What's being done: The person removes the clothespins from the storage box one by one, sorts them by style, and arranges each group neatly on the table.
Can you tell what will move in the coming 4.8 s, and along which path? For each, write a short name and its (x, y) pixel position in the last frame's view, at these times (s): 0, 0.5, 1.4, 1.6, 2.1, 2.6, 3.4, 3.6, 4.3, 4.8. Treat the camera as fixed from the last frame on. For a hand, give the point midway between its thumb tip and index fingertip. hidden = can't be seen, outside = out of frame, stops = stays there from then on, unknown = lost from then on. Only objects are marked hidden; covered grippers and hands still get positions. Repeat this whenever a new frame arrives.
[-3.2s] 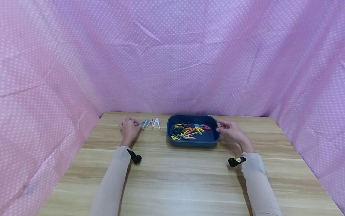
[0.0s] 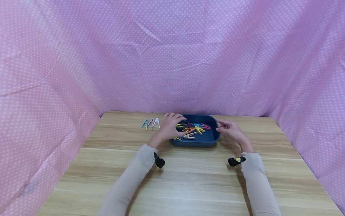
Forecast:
beige clothespin: (190, 136) (190, 136) (192, 133) (192, 133) (191, 134) (191, 134) (190, 132) (191, 131) (189, 125) (182, 121)
left hand: (185, 127) (195, 134) (196, 135) (196, 136) (195, 137) (194, 136) (192, 137) (192, 136) (188, 130) (182, 124)

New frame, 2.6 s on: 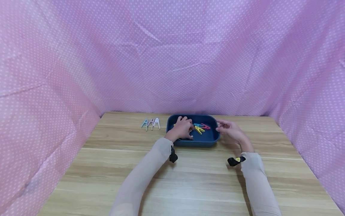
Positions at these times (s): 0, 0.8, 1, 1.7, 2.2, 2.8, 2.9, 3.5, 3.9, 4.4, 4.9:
beige clothespin: (190, 133) (190, 132) (190, 130) (188, 125) (182, 120) (163, 111) (159, 110) (136, 112) (131, 117) (130, 120) (132, 123)
left hand: (193, 136) (192, 137) (192, 136) (187, 130) (181, 124) (161, 115) (157, 114) (136, 116) (132, 121) (132, 124) (129, 127)

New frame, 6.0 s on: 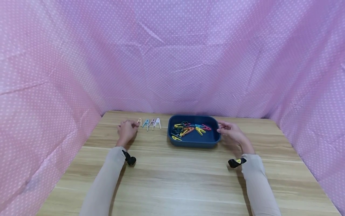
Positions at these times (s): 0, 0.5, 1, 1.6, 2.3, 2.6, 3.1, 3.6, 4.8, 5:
left hand: (135, 128) (135, 128) (139, 123) (162, 119) (187, 131) (187, 132) (187, 132) stops

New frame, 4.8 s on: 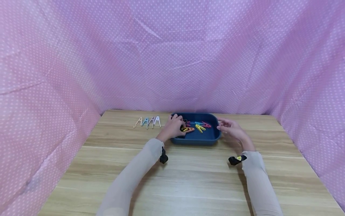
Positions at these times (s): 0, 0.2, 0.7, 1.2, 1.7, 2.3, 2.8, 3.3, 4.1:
orange clothespin: (189, 130) (189, 129) (189, 129) (190, 128) (189, 126) (190, 120) (178, 113) (161, 109) (139, 110)
left hand: (185, 132) (185, 132) (185, 131) (186, 130) (186, 128) (185, 123) (173, 117) (157, 113) (136, 114)

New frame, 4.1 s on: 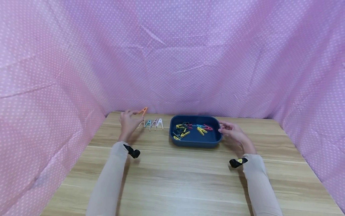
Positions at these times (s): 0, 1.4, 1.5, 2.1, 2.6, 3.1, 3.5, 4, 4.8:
orange clothespin: (143, 112) (134, 122) stops
left hand: (139, 116) (131, 125) (130, 126) (130, 127) (131, 126) (131, 126) (131, 125) (131, 122) (150, 115)

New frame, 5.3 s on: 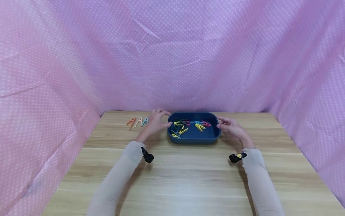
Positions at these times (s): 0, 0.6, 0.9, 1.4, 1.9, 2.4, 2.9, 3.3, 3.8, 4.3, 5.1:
dark green clothespin: (177, 128) (177, 128) (177, 128) (177, 128) (177, 128) (179, 129) (179, 128) (179, 128) (181, 129) (182, 127) (189, 127)
left hand: (170, 120) (177, 130) (176, 132) (177, 130) (177, 132) (177, 133) (177, 133) (177, 134) (181, 133) (183, 131) (191, 129)

